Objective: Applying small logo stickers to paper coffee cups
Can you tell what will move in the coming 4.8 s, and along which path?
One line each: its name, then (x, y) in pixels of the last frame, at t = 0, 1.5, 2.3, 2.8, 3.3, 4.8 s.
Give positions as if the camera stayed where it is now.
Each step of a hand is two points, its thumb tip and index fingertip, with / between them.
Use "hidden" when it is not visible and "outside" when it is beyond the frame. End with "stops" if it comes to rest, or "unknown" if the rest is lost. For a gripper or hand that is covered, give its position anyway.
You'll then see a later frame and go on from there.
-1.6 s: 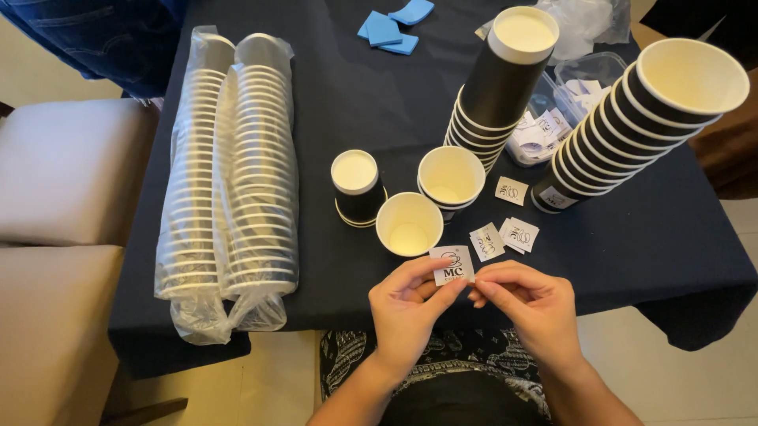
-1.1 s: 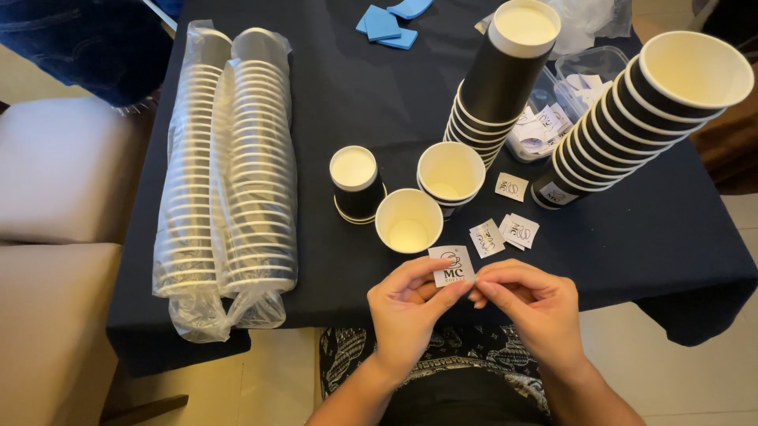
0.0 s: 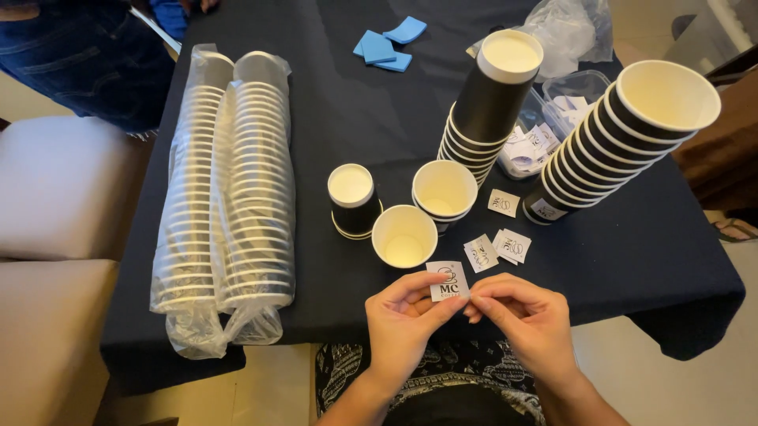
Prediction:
white MC logo sticker: (448, 282) (447, 276) (446, 277) (446, 278) (458, 284) (472, 293)
left hand: (462, 303)/(448, 278) (459, 296)/(446, 272) (459, 299)/(448, 274) (460, 301)/(448, 274) (467, 306)/(464, 288) (462, 318)/(438, 282)
right hand: (477, 301)/(472, 302) (475, 299)/(467, 298) (474, 299)/(466, 300) (472, 301)/(466, 302) (467, 307)/(464, 307) (627, 133)/(636, 130)

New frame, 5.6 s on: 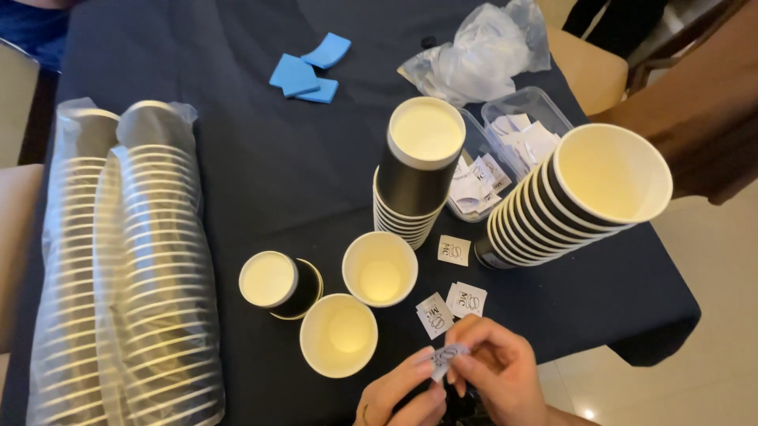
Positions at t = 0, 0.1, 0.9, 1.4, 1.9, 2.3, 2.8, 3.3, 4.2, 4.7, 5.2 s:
white MC logo sticker: (445, 359) (434, 358) (418, 315) (438, 351) (435, 365) (397, 411) (395, 410) (394, 404) (408, 424) (428, 425) (413, 324)
black paper coffee cup: (340, 335) (340, 335) (343, 338) (360, 374) (382, 375) (381, 383) (373, 400) (378, 396) (398, 409) (406, 396) (443, 276)
left hand: (442, 395)/(440, 382) (431, 410)/(429, 395) (378, 352)/(320, 307) (307, 392)/(317, 322) (368, 384)/(359, 322) (367, 392)/(370, 332) outside/(353, 337) (381, 418)/(356, 341) outside/(379, 364) outside/(354, 358) (301, 317)/(221, 268)
right hand: (458, 356)/(458, 356) (458, 364)/(460, 365) (422, 351)/(443, 306) (413, 408)/(458, 346) (432, 371)/(438, 370) (405, 399)/(411, 398) (399, 399)/(405, 396) (399, 394)/(414, 387) (427, 387)/(449, 400) (458, 407)/(430, 345) (409, 317)/(491, 237)

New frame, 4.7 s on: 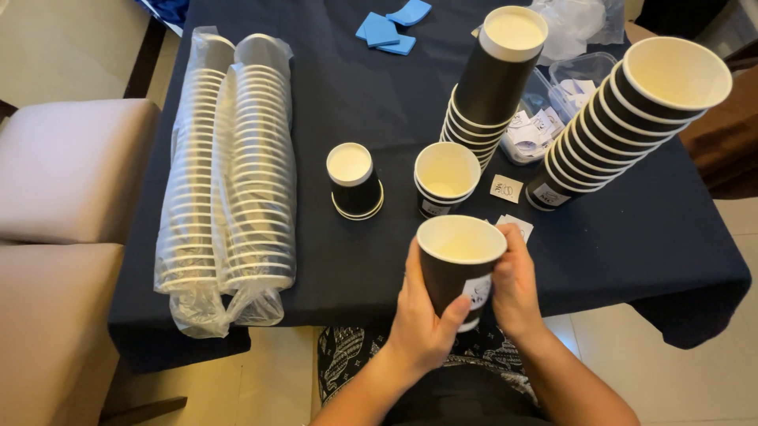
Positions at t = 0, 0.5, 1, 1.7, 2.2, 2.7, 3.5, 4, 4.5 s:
white MC logo sticker: (476, 291) (482, 188) hidden hidden hidden hidden hidden hidden hidden
black paper coffee cup: (459, 270) (514, 149) (448, 168) stops
white MC logo sticker: (516, 226) (516, 226) (516, 226) (491, 230) (471, 252) (447, 251) (447, 264) stops
left hand: (464, 299)/(418, 238) (393, 173)/(339, 126) (385, 167)/(351, 137) (413, 235)/(425, 226) (460, 267)/(461, 256) (457, 271)/(441, 246) (459, 287)/(438, 258) (458, 292)/(441, 265) (459, 291)/(440, 264)
right hand: (508, 266)/(482, 243) (479, 186)/(563, 107) (504, 213)/(556, 164) (504, 233)/(510, 226) (495, 235)/(489, 235) (465, 276)/(464, 275) (466, 285)/(467, 291) (470, 290)/(468, 289) (470, 291)/(470, 290)

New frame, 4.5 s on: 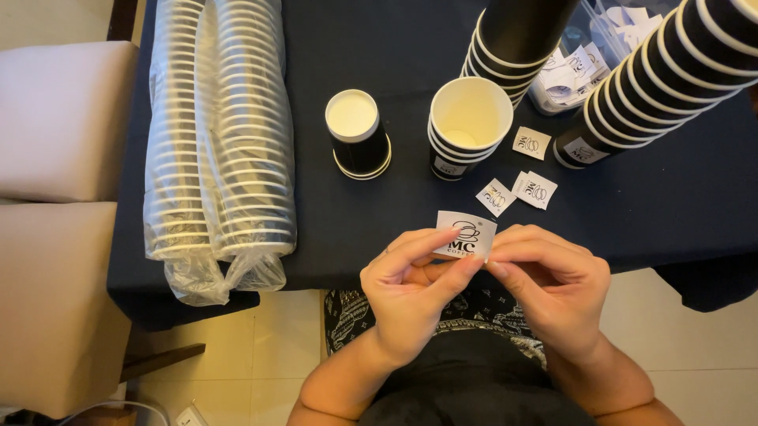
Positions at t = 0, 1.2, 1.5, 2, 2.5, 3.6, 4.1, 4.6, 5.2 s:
white MC logo sticker: (465, 237) (409, 200) (455, 195) (438, 210) (514, 216) (284, 68) (305, 125) (610, 105) (531, 202)
black paper coffee cup: (356, 131) (356, 131) (356, 131) (356, 131) (356, 131) hidden (364, 174) (505, 212) (434, 231)
left hand: (475, 263)/(454, 233) (365, 209)/(371, 214) (426, 210)/(416, 202) (440, 232)/(410, 229) (498, 235)/(465, 213) (410, 180)/(335, 129) (411, 197)/(349, 150) (443, 242)/(363, 163) (425, 297)/(360, 193)
right hand: (488, 264)/(487, 262) (676, 167)/(674, 177) outside outside/(738, 153) (533, 204)/(523, 206) (311, 118)/(293, 69) (350, 156)/(323, 123) (592, 154)/(618, 126) (472, 283)/(541, 213)

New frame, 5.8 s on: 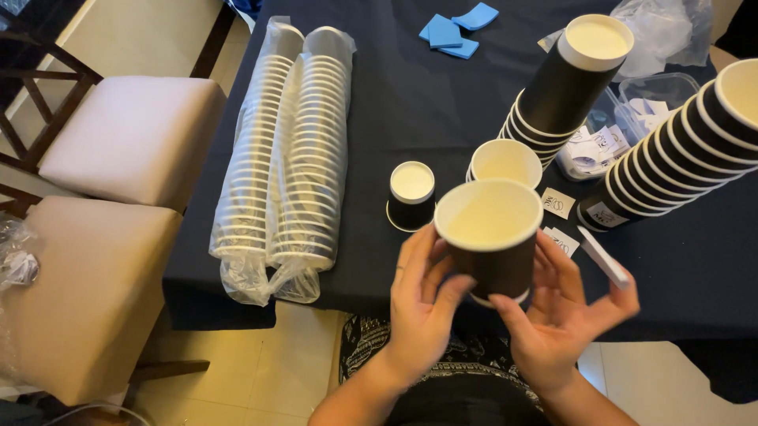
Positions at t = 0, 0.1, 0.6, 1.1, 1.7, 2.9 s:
white MC logo sticker: (603, 257) (600, 273) (573, 303) (551, 306) (495, 296) (480, 269)
black paper coffee cup: (490, 241) (488, 237) (471, 255) (477, 263) stops
left hand: (465, 278)/(438, 227) (453, 272)/(437, 224) (476, 293)/(455, 230) (468, 279)/(457, 225) (464, 294)/(449, 222) (455, 263)/(455, 224)
right hand: (495, 293)/(600, 272) (488, 294)/(592, 286) (556, 328)/(590, 299) (559, 301)/(559, 295) (508, 298)/(514, 296) (481, 278)/(518, 293)

